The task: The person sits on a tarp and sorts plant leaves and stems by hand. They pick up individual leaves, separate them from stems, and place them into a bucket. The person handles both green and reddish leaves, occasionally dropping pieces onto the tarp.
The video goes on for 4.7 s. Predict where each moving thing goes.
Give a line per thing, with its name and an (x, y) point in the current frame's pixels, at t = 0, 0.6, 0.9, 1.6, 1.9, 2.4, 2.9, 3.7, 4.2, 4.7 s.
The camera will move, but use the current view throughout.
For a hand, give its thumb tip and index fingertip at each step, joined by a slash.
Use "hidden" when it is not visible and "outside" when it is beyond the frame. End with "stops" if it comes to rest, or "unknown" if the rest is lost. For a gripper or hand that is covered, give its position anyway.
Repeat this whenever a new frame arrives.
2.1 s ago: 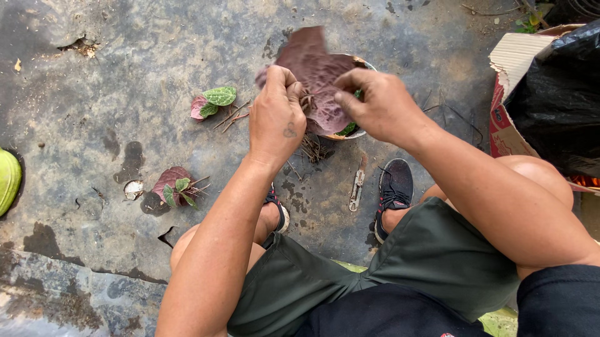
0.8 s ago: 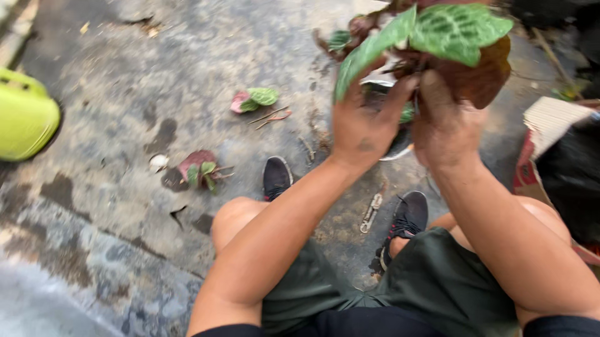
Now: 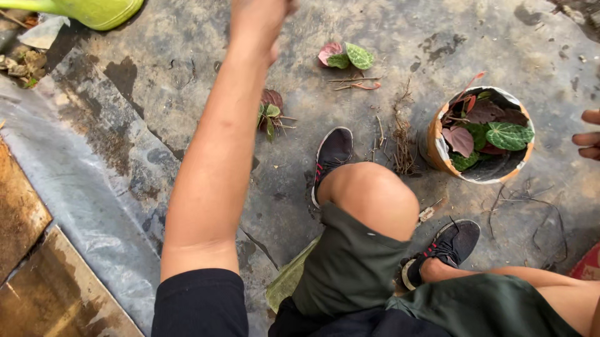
bunch of large maroon-backed leaf cuttings: (431, 93) (266, 86) (317, 98) stops
green leaf cutting with pale pink underside: (459, 140) (459, 140) (459, 140) (459, 140) (459, 140) (451, 138) (535, 145) outside outside outside
green veined leaf cutting with maroon underside: (509, 136) (509, 136) (509, 136) (509, 136) (509, 136) (509, 136) (509, 136) (509, 136) (509, 136) (512, 155)
right hand: (593, 109)/(576, 110) (562, 169)/(559, 157) (554, 175)/(560, 158) outside outside (486, 119)/(490, 116) (592, 133)/(581, 131) outside outside (516, 159)/(525, 142)

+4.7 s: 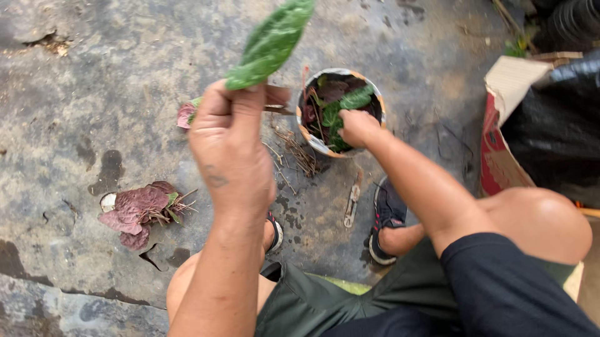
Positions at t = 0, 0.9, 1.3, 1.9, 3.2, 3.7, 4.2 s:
green leaf cutting with pale pink underside: (269, 45) (297, 15) (291, 29) (288, 38) (302, 60) (342, 48) (344, 51)
green veined leaf cutting with maroon underside: (339, 131) (375, 87) (384, 84) (411, 48) (329, 49) (402, 36) (376, 37)
left hand: (249, 81)/(260, 78) (269, 65)/(273, 56) (264, 61)/(276, 58) (284, 66)/(293, 69) (333, 89)/(335, 84) (353, 111)/(365, 102) (356, 113)/(360, 103)
right hand: (341, 134)/(341, 116) (390, 89)/(377, 95) (400, 79)/(389, 59) (436, 53)/(426, 29) (399, 53)/(399, 47) (379, 87)/(370, 82) (370, 90)/(369, 80)

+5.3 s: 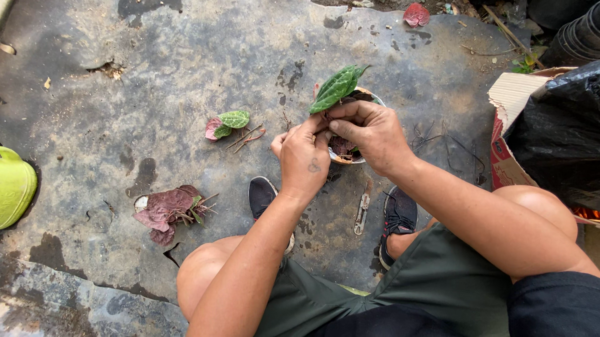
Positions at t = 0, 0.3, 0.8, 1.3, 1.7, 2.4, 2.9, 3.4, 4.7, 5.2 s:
green leaf cutting with pale pink underside: (334, 91) (331, 87) (311, 79) (236, 82) (229, 66) (239, 81) (237, 50) (262, 43) (289, 55) (276, 62)
green veined leaf cutting with maroon underside: (343, 82) (340, 76) (321, 70) (256, 59) (249, 44) (259, 61) (256, 29) (280, 23) (304, 37) (274, 44)
round dark green leaf cutting with long stem: (358, 113) (358, 113) (358, 113) (358, 113) (361, 105) (364, 117) (350, 80) outside outside (323, 27)
left hand: (326, 133)/(327, 113) (330, 125)/(336, 117) (314, 109)/(320, 96) (270, 88)/(269, 76) (261, 73)/(264, 63) (268, 85)/(271, 76) (256, 58)/(265, 53) (289, 52)/(292, 42) (321, 74)/(320, 62) (317, 76)/(319, 67)
right hand: (337, 125)/(333, 116) (339, 119)/(337, 111) (336, 112)/(333, 101) (373, 126)/(371, 103) (371, 114)/(368, 92) (369, 118)/(367, 102) (349, 90)/(353, 84) (388, 2)/outside (349, 33)/(344, 25) (328, 69)/(323, 53)

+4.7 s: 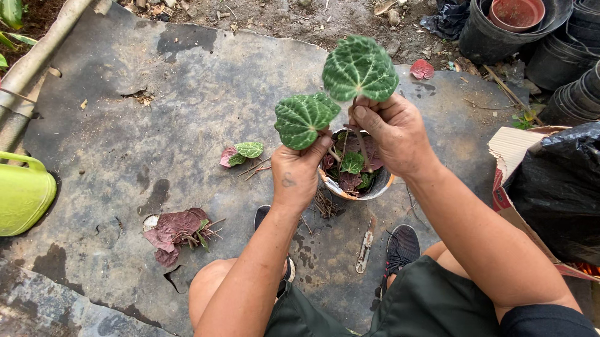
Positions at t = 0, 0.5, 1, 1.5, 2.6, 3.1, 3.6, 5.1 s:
green leaf cutting with pale pink underside: (300, 124) (288, 128) (290, 132) (290, 133) (309, 135) (323, 145) (301, 134) (312, 137)
green veined leaf cutting with maroon underside: (314, 110) (289, 114) (290, 117) (295, 124) (318, 125) (319, 126) (314, 122) (325, 131)
round dark green leaf cutting with long stem: (359, 70) (331, 102) (335, 108) (336, 100) (351, 110) (336, 114) (330, 115) (347, 125)
left hand: (327, 141)/(327, 131) (323, 143)/(326, 135) (325, 146)/(328, 140) (323, 148)/(323, 137) (328, 157)/(332, 148) (327, 166)/(330, 157) (330, 156)/(330, 143) (328, 167)/(332, 157)
right hand: (353, 114)/(349, 106) (334, 139)/(330, 126) (331, 140)/(328, 131) (340, 138)/(333, 127) (351, 129)/(345, 133) (357, 128)/(344, 138) (360, 136)/(356, 127) (329, 152)/(322, 148)

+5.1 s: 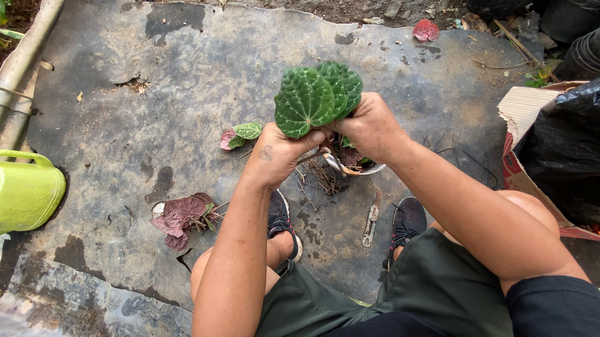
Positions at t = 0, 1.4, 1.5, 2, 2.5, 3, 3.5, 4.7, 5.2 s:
green leaf cutting with pale pink underside: (303, 103) (292, 87) (280, 90) (281, 101) (285, 103) (265, 108) (282, 114) (302, 105) (309, 113)
green veined leaf cutting with maroon underside: (316, 95) (306, 77) (293, 78) (290, 91) (294, 94) (284, 98) (275, 101) (270, 112) (267, 117)
round dark green leaf cutting with long stem: (340, 87) (321, 65) (305, 66) (304, 79) (308, 85) (301, 91) (295, 97) (315, 85) (322, 95)
left hand: (322, 135)/(326, 124) (315, 118)/(314, 111) (307, 113)/(304, 106) (309, 115)/(308, 107) (313, 117)/(312, 113) (301, 113)/(296, 105) (309, 120)/(310, 113) (303, 112)/(304, 113) (300, 113)/(300, 120)
right hand: (322, 119)/(314, 114) (329, 124)/(319, 114) (324, 130)/(314, 118) (321, 121)/(315, 123) (323, 124)/(317, 125) (334, 108)/(329, 104) (329, 146)/(318, 124) (322, 134)/(313, 123) (322, 146)/(315, 133)

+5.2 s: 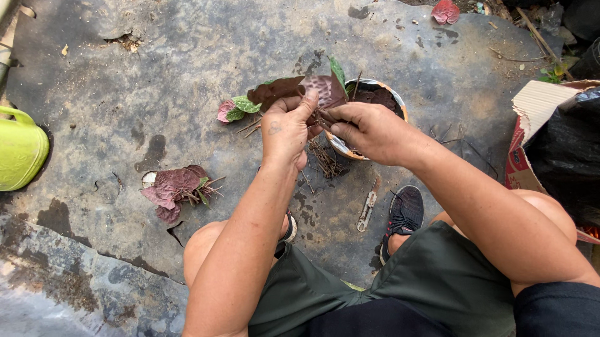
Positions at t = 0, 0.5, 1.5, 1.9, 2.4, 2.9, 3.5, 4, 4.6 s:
green leaf cutting with pale pink underside: (321, 92) (329, 76) (347, 80) (358, 82) (317, 72) (302, 67) (312, 72) (306, 83) (235, 39)
green veined leaf cutting with maroon underside: (275, 92) (357, 69) (313, 56) (337, 47) (321, 63) (333, 75) (340, 69) (338, 75) (276, 55)
round dark green leaf cutting with long stem: (337, 73) (348, 34) (344, 38) (351, 28) (336, 24) (327, 53) (345, 56) (343, 65) (286, 31)
left hand: (312, 90)/(310, 98) (327, 97)/(328, 95) (339, 108)/(338, 101) (338, 107)/(341, 99) (343, 108)/(343, 103) (330, 102)/(337, 99) (336, 111)/(339, 96) (338, 109)/(344, 100) (262, 72)/(265, 68)
right hand: (332, 128)/(325, 114) (347, 97)/(342, 98) (363, 85)/(366, 80) (385, 71)/(389, 67) (367, 83)/(373, 79) (339, 113)/(343, 102) (346, 107)/(344, 101) (341, 109)/(345, 104) (378, 141)/(361, 133)

